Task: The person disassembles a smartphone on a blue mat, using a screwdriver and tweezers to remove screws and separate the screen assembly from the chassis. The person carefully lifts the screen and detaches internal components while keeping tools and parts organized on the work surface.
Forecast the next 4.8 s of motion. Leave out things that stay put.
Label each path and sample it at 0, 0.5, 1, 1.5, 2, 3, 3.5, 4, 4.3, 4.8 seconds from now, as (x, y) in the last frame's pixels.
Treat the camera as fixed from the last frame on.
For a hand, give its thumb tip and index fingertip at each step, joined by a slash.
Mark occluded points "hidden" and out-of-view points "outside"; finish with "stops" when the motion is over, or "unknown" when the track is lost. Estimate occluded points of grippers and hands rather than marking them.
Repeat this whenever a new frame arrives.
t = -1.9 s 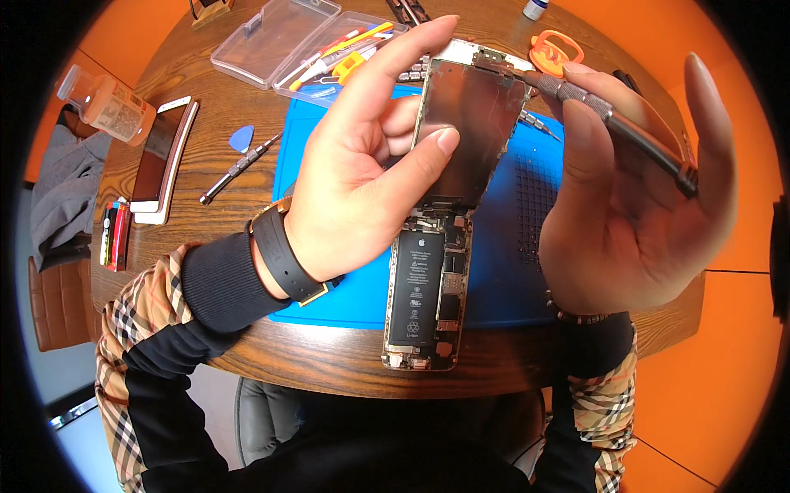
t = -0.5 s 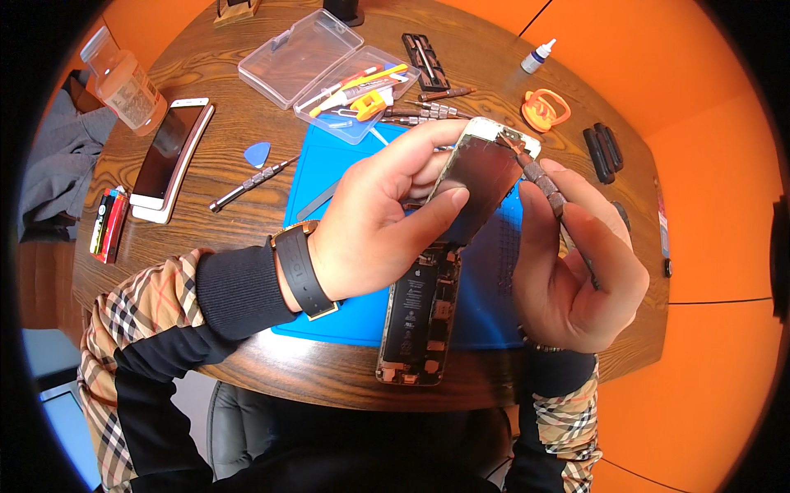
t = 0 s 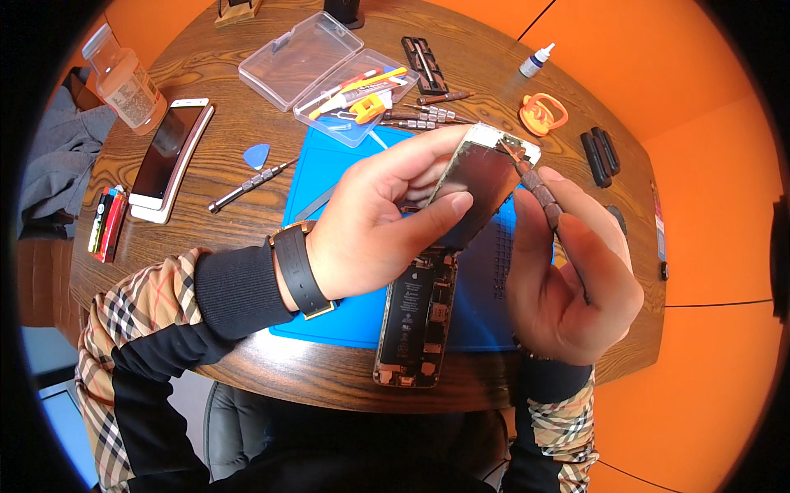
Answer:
right hand: (517, 205)/(571, 204) (519, 210)/(575, 216) (518, 213)/(562, 227) (501, 218)/(562, 217) (509, 212)/(568, 210) (517, 207)/(576, 184) (526, 211)/(580, 186) (526, 208)/(573, 190) (525, 206)/(574, 193) (528, 211)/(579, 189)

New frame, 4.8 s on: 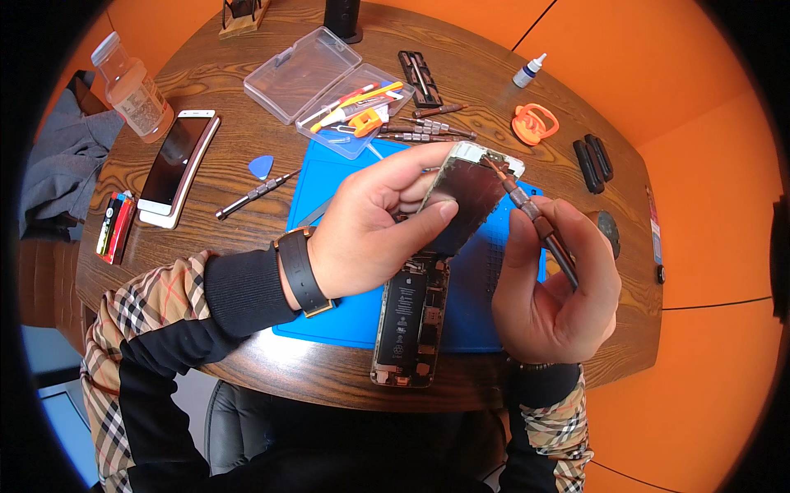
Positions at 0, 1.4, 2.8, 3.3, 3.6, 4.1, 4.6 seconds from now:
opened smartphone with attached screen assembly: hidden hidden (435, 242) (432, 242) (432, 242) (409, 238) (407, 235)
silver precision screwdriver: (538, 221) (534, 217) (581, 241) (584, 259) (579, 257) (551, 280) (541, 278)
right hand: (511, 221)/(558, 198) (512, 215)/(562, 181) (594, 241)/(594, 233) (599, 263)/(598, 256) (591, 258)/(591, 251) (546, 285)/(558, 285) (544, 283)/(536, 263)

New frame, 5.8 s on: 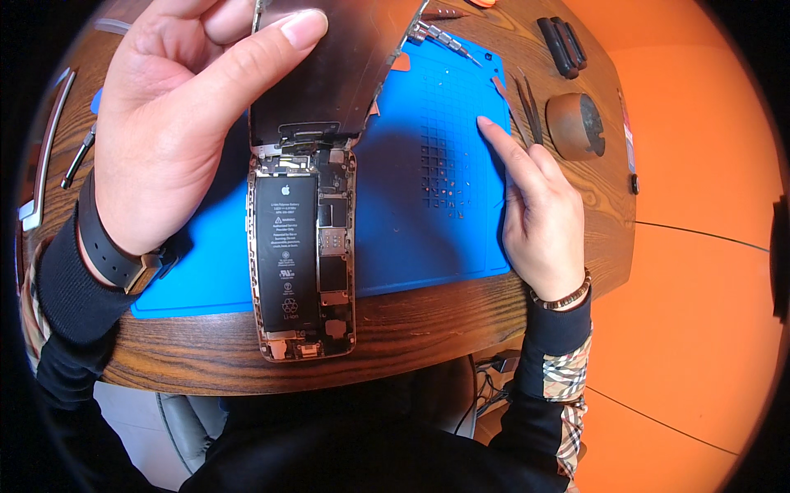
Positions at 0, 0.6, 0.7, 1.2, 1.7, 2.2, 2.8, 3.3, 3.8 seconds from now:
opened smartphone with attached screen assembly: (309, 121) hidden hidden hidden hidden (290, 141) (294, 121) (291, 122) (292, 128)
silver precision screwdriver: hidden (503, 132) (495, 136) (491, 138) (487, 139) (614, 127) (502, 31) (586, 25) (536, 18)
right hand: (521, 177)/(490, 125) (508, 150)/(493, 109) (502, 151)/(480, 111) (502, 157)/(464, 112) (505, 161)/(479, 109) (604, 143)/(624, 108) (430, 60)/outside (489, 48)/outside (502, 54)/(596, 26)

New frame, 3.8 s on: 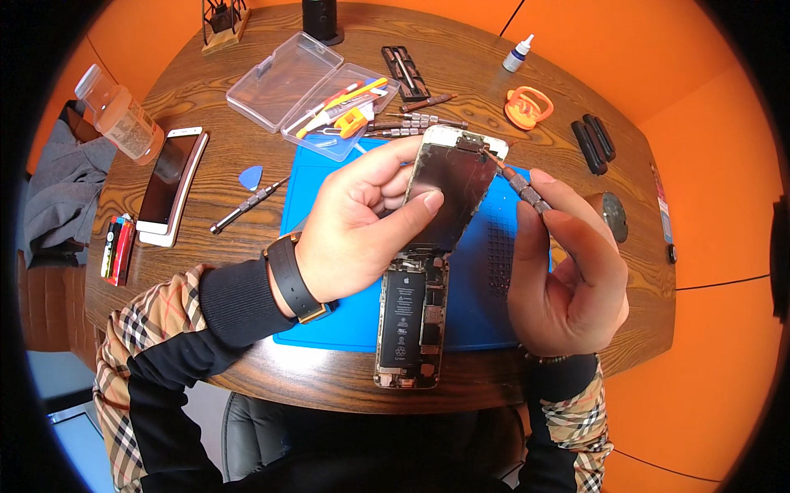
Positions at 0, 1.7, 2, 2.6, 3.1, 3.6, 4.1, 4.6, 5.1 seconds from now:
silver precision screwdriver: (536, 201) (522, 210) (527, 214) (527, 219) (532, 221) (527, 215) (539, 223) (545, 228) (549, 229)
left hand: (435, 200)/(454, 148) (443, 212)/(475, 172) (446, 216)/(477, 172) (445, 217)/(473, 176) (444, 218)/(473, 175) (446, 215)/(476, 171) (443, 216)/(475, 174) (445, 216)/(475, 171) (446, 213)/(478, 167)
right hand: (523, 216)/(555, 208) (504, 224)/(533, 222) (512, 223)/(538, 228) (508, 226)/(540, 237) (504, 227)/(543, 240) (500, 230)/(537, 225) (511, 231)/(540, 213) (518, 234)/(557, 198) (521, 235)/(565, 200)

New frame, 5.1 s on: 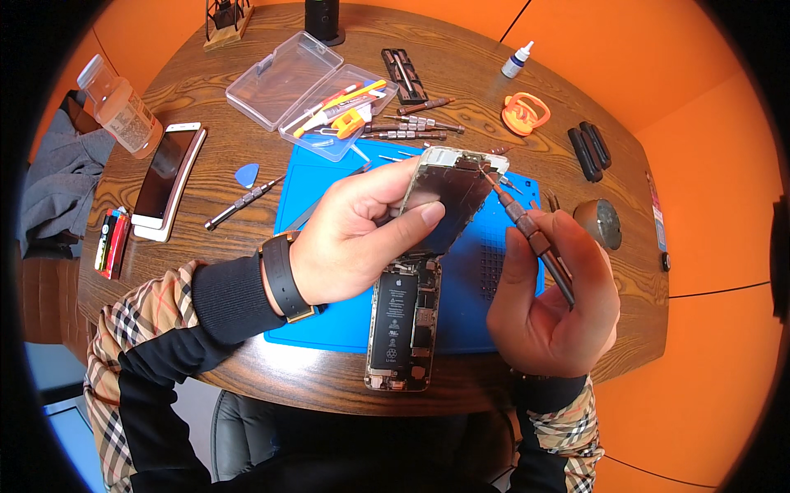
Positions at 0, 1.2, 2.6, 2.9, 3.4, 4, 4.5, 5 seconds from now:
silver precision screwdriver: (533, 234) (554, 258) (537, 252) (536, 253) (537, 254) (598, 227) (535, 180) (571, 245)
left hand: (437, 217)/(468, 174) (412, 200)/(429, 159) (397, 194)/(411, 156) (397, 193)/(414, 156) (404, 193)/(423, 155) (430, 206)/(455, 162) (434, 206)/(460, 164) (429, 201)/(452, 161)
right hand: (507, 240)/(549, 207) (544, 258)/(553, 254) (542, 257)/(529, 228) (540, 257)/(530, 230) (546, 263)/(533, 226) (534, 217)/(550, 193) (485, 166)/(501, 141) (566, 252)/(569, 239)

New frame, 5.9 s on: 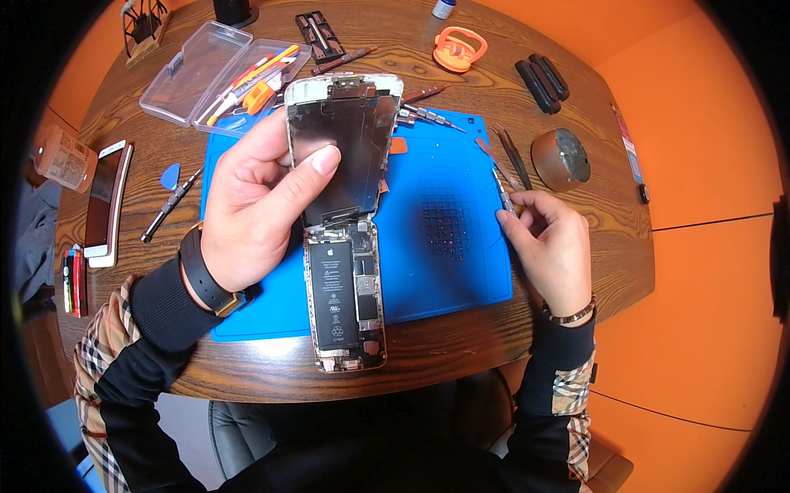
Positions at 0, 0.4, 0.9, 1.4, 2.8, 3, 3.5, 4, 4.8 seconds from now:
silver precision screwdriver: (506, 201) (494, 212) (493, 220) stops
black curved tweezers: (515, 160) (515, 160) (516, 161) (521, 159) (460, 90) stops
left hand: (327, 157)/(348, 105) (331, 155)/(352, 105) (328, 158)/(350, 108) (338, 160)/(364, 108) stops
right hand: (505, 215)/(513, 206) (496, 221)/(503, 195) (528, 190)/(537, 184) (539, 175)/(547, 181) (466, 101)/(457, 79) (465, 95)/(450, 72) (463, 97)/(450, 77) (463, 100)/(451, 82) (459, 101)/(455, 84)

